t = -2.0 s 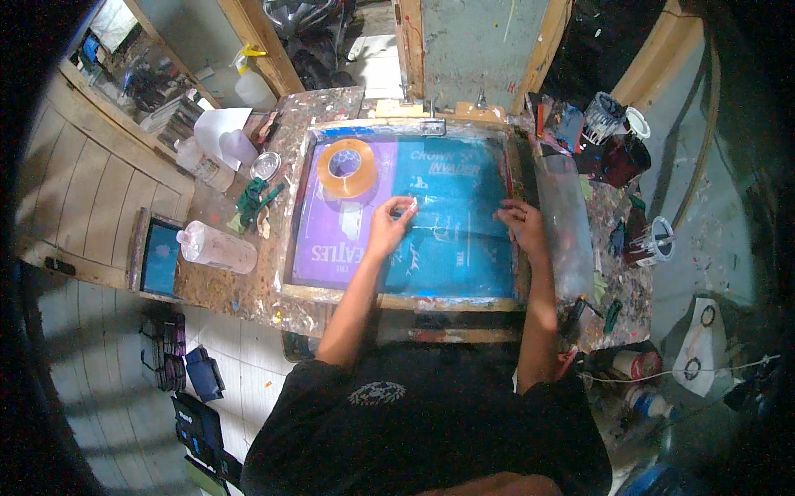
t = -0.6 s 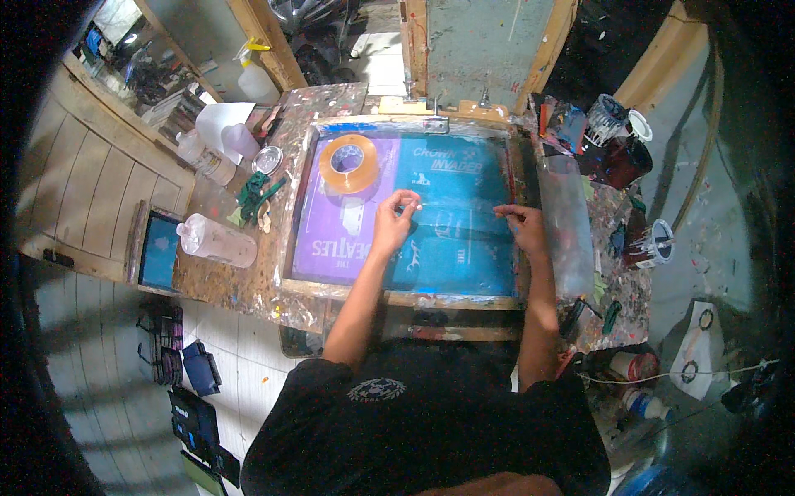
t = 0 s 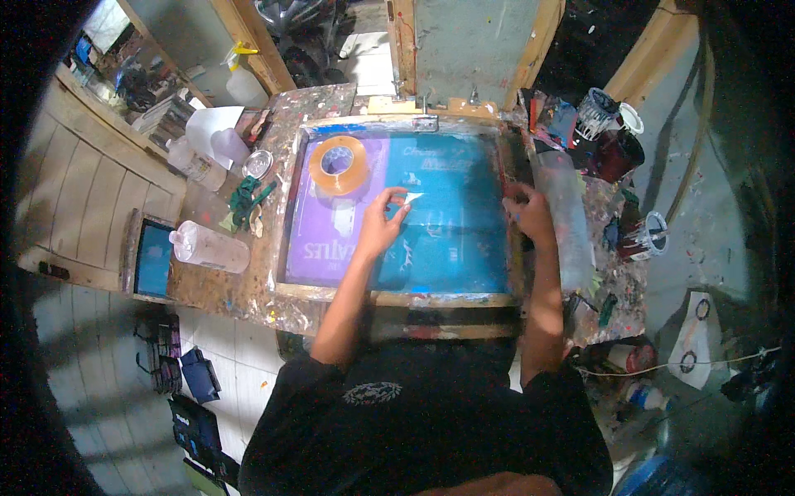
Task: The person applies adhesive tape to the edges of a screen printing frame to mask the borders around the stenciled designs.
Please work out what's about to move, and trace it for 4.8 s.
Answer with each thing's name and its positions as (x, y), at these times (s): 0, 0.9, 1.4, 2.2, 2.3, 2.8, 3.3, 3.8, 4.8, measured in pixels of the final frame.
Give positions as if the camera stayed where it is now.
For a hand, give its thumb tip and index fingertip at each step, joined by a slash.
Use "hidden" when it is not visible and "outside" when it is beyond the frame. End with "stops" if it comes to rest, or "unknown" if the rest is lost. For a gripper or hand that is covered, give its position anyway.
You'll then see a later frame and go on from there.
strip of clear tape: (457, 201) (447, 209) (447, 206) (448, 207) (448, 209) (446, 207) (447, 207) (447, 210) (444, 216)
right hand: (504, 199)/(505, 192) (490, 205)/(488, 204) (492, 209)/(484, 202) (489, 204)/(493, 202) (489, 205)/(489, 204) (492, 206)/(490, 207) (492, 204)/(490, 200) (492, 216)/(481, 207) (476, 219)/(479, 215)

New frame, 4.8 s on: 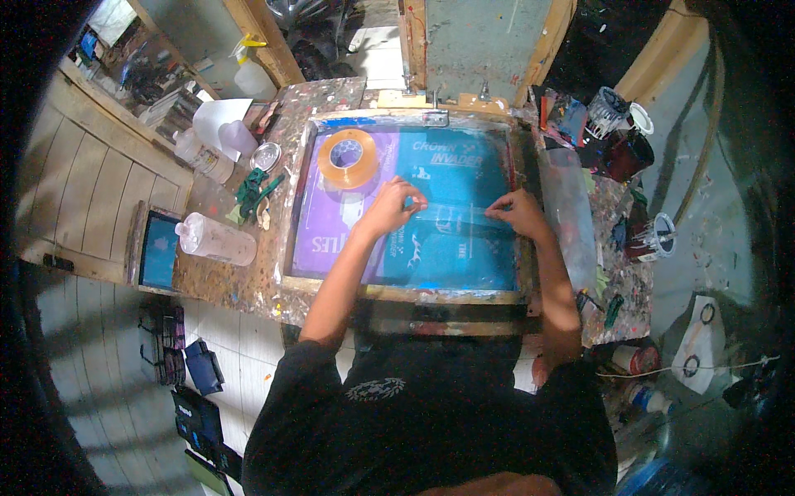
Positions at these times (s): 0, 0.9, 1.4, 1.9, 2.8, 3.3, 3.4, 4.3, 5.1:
left hand: (421, 208)/(422, 203) (418, 205)/(420, 204) (430, 212)/(426, 203) (423, 208)/(421, 208) (439, 207)/(434, 206) (427, 222)/(427, 200) (424, 220)/(424, 199) (432, 218)/(434, 200) (431, 213)/(437, 202)
right hand: (487, 216)/(491, 212) (491, 214)/(496, 210) (493, 215)/(498, 211) (492, 217)/(499, 211) (492, 218)/(500, 211) (483, 229)/(482, 194) (482, 230)/(481, 197) (479, 225)/(476, 209) (483, 221)/(476, 206)

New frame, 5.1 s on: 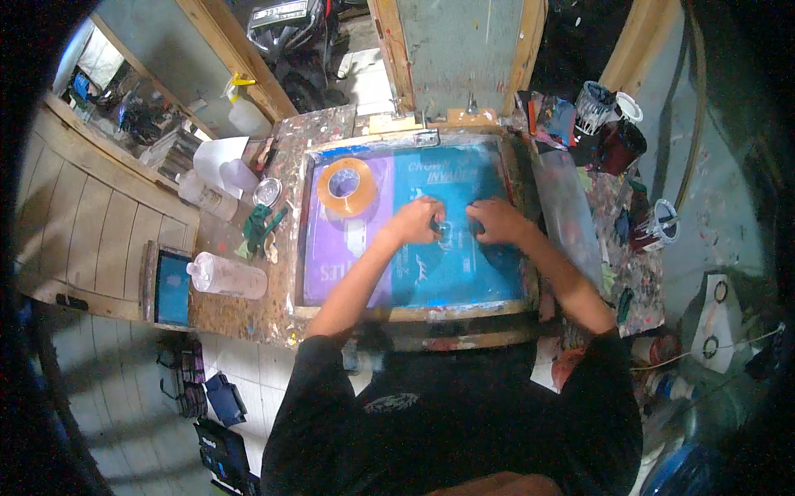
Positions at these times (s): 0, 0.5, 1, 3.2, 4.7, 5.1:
roll of clear yellowish packing tape: (347, 187) (347, 187) (347, 187) (274, 297) (347, 189) (347, 189)
left hand: (433, 232)/(438, 221) (422, 233)/(432, 222) (416, 239)/(427, 229) (336, 440)/(324, 439) (457, 254)/(460, 234) (420, 242)/(418, 236)
right hand: (485, 233)/(477, 220) (494, 230)/(481, 218) (501, 230)/(494, 226) (661, 361)/(651, 362) (479, 207)/(473, 199) (491, 214)/(490, 208)

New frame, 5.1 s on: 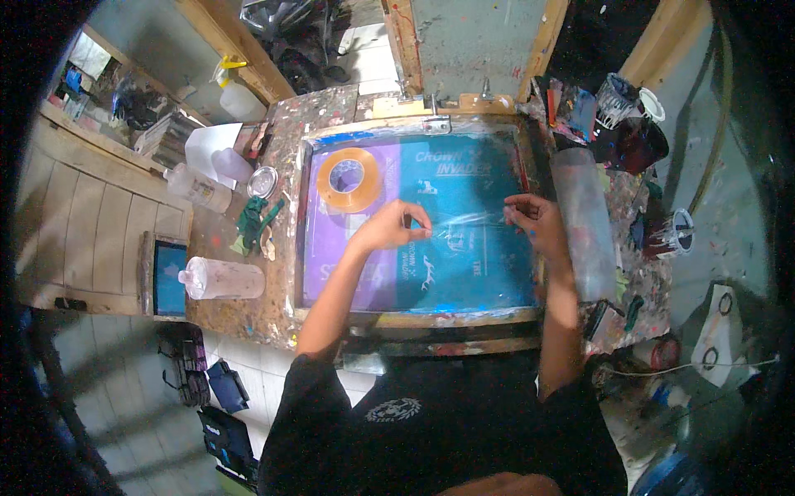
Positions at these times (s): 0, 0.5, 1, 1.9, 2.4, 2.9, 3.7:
left hand: (428, 239)/(426, 232) (424, 199)/(417, 199) (432, 216)/(427, 216) (432, 227)/(418, 209) (451, 231)/(453, 215) (426, 228)/(443, 219) (459, 333)/(462, 290)
right hand: (506, 212)/(505, 205) (503, 199)/(505, 199) (502, 212)/(506, 212) (504, 224)/(513, 217) (473, 234)/(473, 220) (502, 227)/(493, 225) (475, 308)/(484, 289)

